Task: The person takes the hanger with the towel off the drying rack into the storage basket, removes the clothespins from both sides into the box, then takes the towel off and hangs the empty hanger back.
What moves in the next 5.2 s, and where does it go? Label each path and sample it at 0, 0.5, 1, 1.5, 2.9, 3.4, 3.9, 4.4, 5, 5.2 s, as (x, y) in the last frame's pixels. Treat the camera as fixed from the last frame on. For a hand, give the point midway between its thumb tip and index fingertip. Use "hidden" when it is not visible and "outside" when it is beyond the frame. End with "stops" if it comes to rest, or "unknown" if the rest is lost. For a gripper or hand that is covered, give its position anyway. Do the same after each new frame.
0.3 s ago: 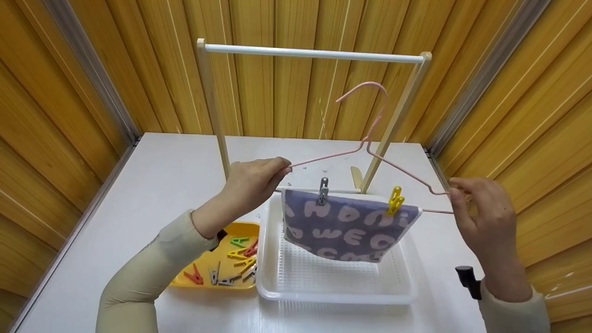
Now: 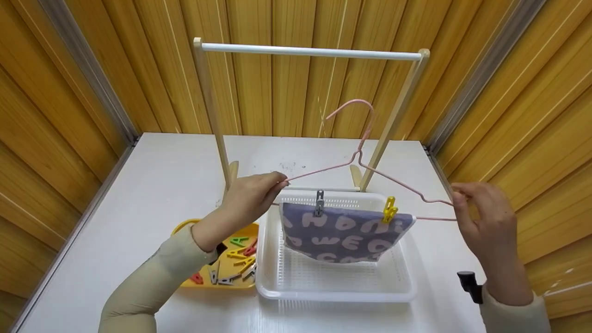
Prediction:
pink wire hanger: (356, 161) (355, 181) (356, 194) (349, 194) (337, 192) (334, 193) (336, 193) (337, 192) (333, 195) (333, 196)
purple towel with pink letters: (342, 234) (344, 256) (345, 268) (343, 268) (335, 264) stops
yellow clothespin: (389, 209) (389, 231) (389, 249) (385, 247) (370, 234) stops
gray clothespin: (319, 203) (319, 223) (323, 237) (322, 239) (317, 232) stops
left hand: (293, 188) (293, 208) (298, 220) (298, 224) (297, 219) (295, 221) (294, 220) (294, 210) stops
right hand: (461, 195) (442, 201) (423, 204) (398, 210) (364, 209) (364, 209) stops

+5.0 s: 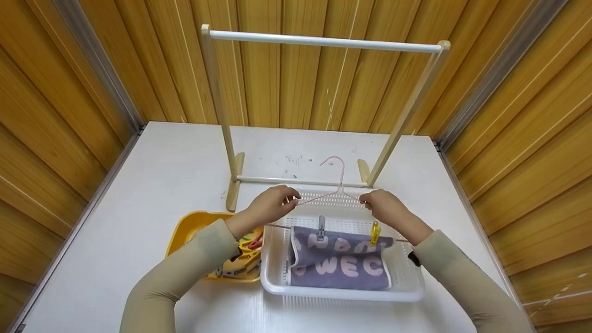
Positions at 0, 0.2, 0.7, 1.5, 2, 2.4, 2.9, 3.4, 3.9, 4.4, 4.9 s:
yellow clothespin: (375, 233) (375, 232) (375, 232) (375, 232) (375, 232) (375, 232) (374, 232) (375, 232) (377, 233) (377, 228) (381, 215)
left hand: (303, 204) (303, 206) (303, 208) (301, 208) (292, 208) (288, 216) (279, 232) (277, 238) (276, 237) (275, 231) (277, 223)
right hand: (369, 208) (368, 209) (369, 211) (366, 208) (371, 206) (373, 225) (377, 231) (380, 233) (382, 231) (384, 227) (389, 215)

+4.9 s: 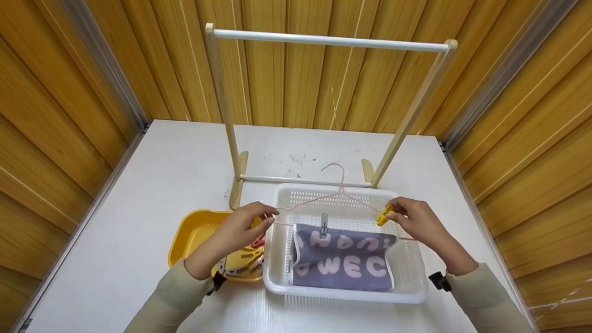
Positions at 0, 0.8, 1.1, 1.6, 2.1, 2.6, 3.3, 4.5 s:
yellow clothespin: (385, 216) (370, 209) (357, 207) (330, 198) (318, 192) (317, 190) (300, 193) (250, 221)
left hand: (280, 222) (291, 218) (305, 214) (322, 201) (323, 198) (324, 197) (305, 201) (251, 229)
right hand: (392, 216) (378, 212) (366, 208) (338, 201) (325, 196) (323, 193) (327, 196) (340, 217)

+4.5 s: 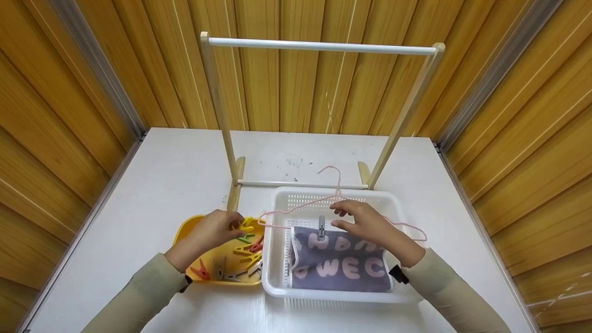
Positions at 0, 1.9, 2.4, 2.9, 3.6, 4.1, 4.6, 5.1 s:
yellow clothespin: (248, 225) hidden hidden hidden (227, 241) stops
right hand: (337, 218) (333, 219) (335, 220) (335, 220) (328, 223) stops

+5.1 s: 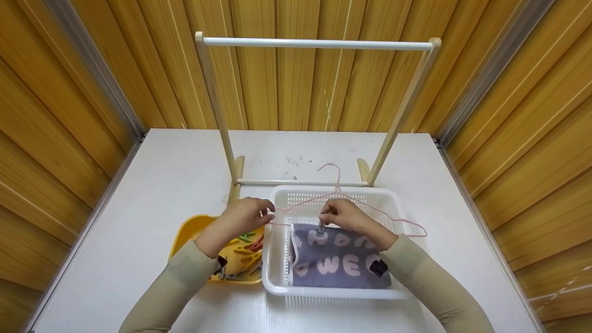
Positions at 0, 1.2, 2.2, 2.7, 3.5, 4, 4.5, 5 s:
gray clothespin: (322, 224) (323, 209) (309, 203) (307, 199) (249, 213) (220, 231) hidden hidden
left hand: (278, 219) (287, 219) (313, 211) (308, 207) (254, 223) (224, 237) (221, 243) (223, 239)
right hand: (326, 221) (328, 209) (314, 209) (311, 203) (326, 200) (335, 199) (341, 198) (344, 198)

